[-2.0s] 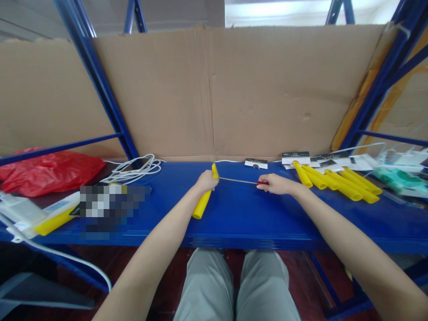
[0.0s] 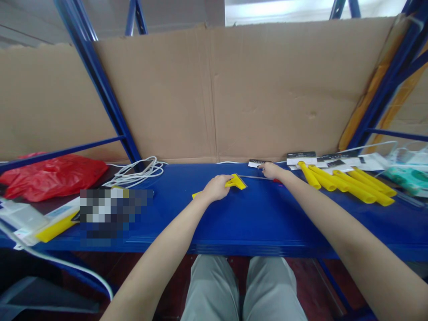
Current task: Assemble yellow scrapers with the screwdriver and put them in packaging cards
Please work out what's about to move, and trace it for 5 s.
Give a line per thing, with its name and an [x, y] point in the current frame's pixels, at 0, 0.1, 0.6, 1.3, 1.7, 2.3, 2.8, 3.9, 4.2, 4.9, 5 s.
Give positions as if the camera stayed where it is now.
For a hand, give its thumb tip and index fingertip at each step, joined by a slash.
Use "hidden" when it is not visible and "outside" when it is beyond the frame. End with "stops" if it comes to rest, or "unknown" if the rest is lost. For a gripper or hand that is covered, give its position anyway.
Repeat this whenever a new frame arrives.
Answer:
yellow plastic scraper: [227, 185] [227, 185] [229, 186] [230, 186] [225, 184] [224, 184] [224, 184] [231, 183] [231, 178] [229, 192] [229, 193]
left hand: [228, 187]/[234, 177] [228, 187]/[235, 177] [231, 188]/[237, 179] [232, 187]/[239, 180] [230, 183]/[241, 177] [228, 182]/[240, 177] [229, 183]/[240, 178] [230, 184]/[241, 176] [233, 178]/[243, 169] [239, 183]/[238, 171] [240, 184]/[239, 172]
right hand: [264, 172]/[256, 169] [264, 172]/[256, 170] [261, 172]/[258, 174] [246, 174]/[246, 176] [247, 177]/[245, 179] [247, 178]/[241, 183] [249, 178]/[239, 183] [244, 176]/[242, 171] [261, 167]/[257, 167] [260, 168]/[263, 169] [260, 168]/[264, 167]

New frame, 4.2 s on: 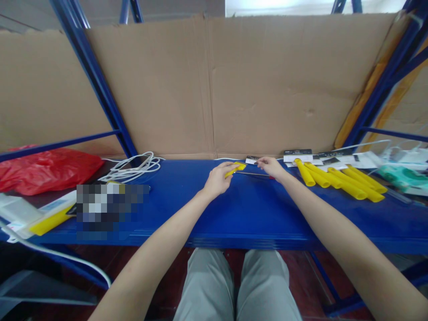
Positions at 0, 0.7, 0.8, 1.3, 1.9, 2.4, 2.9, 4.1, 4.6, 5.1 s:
yellow plastic scraper: [227, 175] [225, 188] [226, 189] [226, 189] [225, 189] [224, 191] [224, 191] [214, 186] stops
left hand: [230, 175]/[239, 165] [235, 180]/[235, 168] [236, 181]/[235, 169] [237, 182]/[236, 169] [235, 181]/[235, 170] [234, 182]/[234, 177] [234, 181]/[234, 176] [221, 173]/[218, 165] [221, 174]/[218, 166] [221, 176]/[220, 168]
right hand: [258, 164]/[254, 164] [257, 165]/[260, 166] [257, 165]/[260, 165] [262, 167]/[260, 167] [253, 163]/[253, 161] [234, 171]/[236, 169] [233, 171]/[235, 169] [270, 181]/[267, 178] [275, 179]/[274, 180] [272, 172]/[272, 173]

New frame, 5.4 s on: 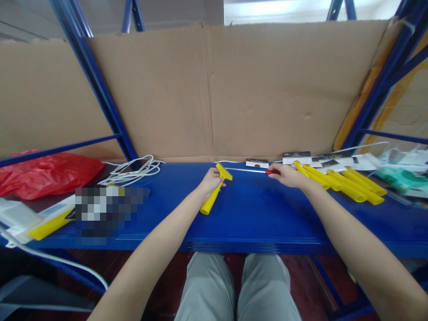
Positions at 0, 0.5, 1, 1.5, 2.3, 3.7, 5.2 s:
right hand: [269, 174]/[270, 175] [269, 175]/[269, 176] [268, 175]/[269, 177] [268, 176]/[267, 178] [261, 181]/[267, 179] [259, 182]/[264, 180] [262, 180]/[264, 177]

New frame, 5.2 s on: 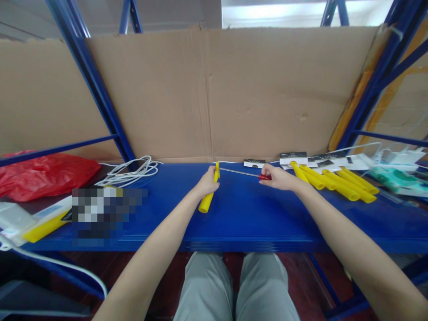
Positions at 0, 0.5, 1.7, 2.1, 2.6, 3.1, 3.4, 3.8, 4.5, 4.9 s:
red-handled screwdriver: [256, 177] [256, 175] [256, 174] [257, 174] [257, 175] [257, 176] [258, 177] [258, 175] [268, 174] [269, 177]
left hand: [217, 183]/[218, 170] [217, 184]/[218, 170] [216, 184]/[218, 170] [216, 184]/[218, 170] [217, 185]/[219, 170] [217, 185]/[220, 170] [217, 182]/[219, 169] [218, 178]/[218, 166] [210, 178]/[208, 163] [217, 182]/[210, 168]
right hand: [260, 181]/[261, 177] [260, 179]/[262, 179] [260, 179]/[262, 176] [260, 179]/[260, 176] [259, 180]/[262, 177] [260, 180]/[264, 180] [260, 181]/[263, 183] [260, 180]/[265, 181] [273, 178]/[274, 177] [274, 181]/[274, 180]

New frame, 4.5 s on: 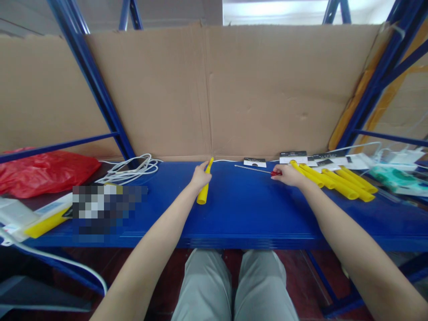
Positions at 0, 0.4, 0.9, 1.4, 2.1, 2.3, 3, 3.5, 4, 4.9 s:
yellow plastic scraper: [205, 183] [211, 184] [214, 183] [214, 183] [214, 183] [214, 183] [214, 183] [213, 184] [206, 172] [221, 174]
black and white packaging card: [255, 162] [255, 162] [255, 162] [255, 162] [253, 161] [251, 154] [252, 153] [245, 153] [236, 162] [221, 169]
left hand: [210, 176]/[208, 161] [217, 180]/[210, 166] [208, 170]/[206, 163] [212, 167]/[211, 161] [213, 171]/[211, 163] [210, 171]/[209, 163] [209, 170]/[212, 171] [219, 182]/[213, 174] [206, 162]/[209, 166] [215, 165]/[215, 166]
right hand: [272, 176]/[274, 176] [273, 179]/[274, 178] [270, 176]/[270, 174] [259, 165]/[267, 165] [255, 163]/[264, 161] [253, 157]/[262, 159] [260, 154]/[264, 157] [253, 154]/[255, 158] [246, 160]/[245, 161] [231, 169]/[233, 170]

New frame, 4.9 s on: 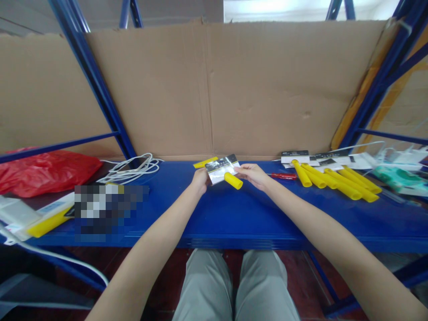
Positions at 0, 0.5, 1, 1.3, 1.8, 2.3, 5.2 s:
yellow plastic scraper: [222, 174] [237, 183] [236, 186] [238, 186] [245, 184] [239, 186] [332, 169]
black and white packaging card: [223, 169] [227, 165] [227, 167] [228, 166] [228, 167] [225, 168] [311, 154]
left hand: [216, 165]/[216, 166] [210, 158]/[218, 163] [216, 159]/[219, 162] [219, 164]/[218, 165] [222, 168]/[223, 166] [216, 169]/[215, 164] [223, 173]/[223, 170]
right hand: [232, 169]/[235, 170] [235, 166]/[239, 168] [236, 167]/[240, 169] [237, 166]/[239, 167] [239, 164]/[238, 163] [230, 172]/[233, 166] [319, 159]/[314, 157]

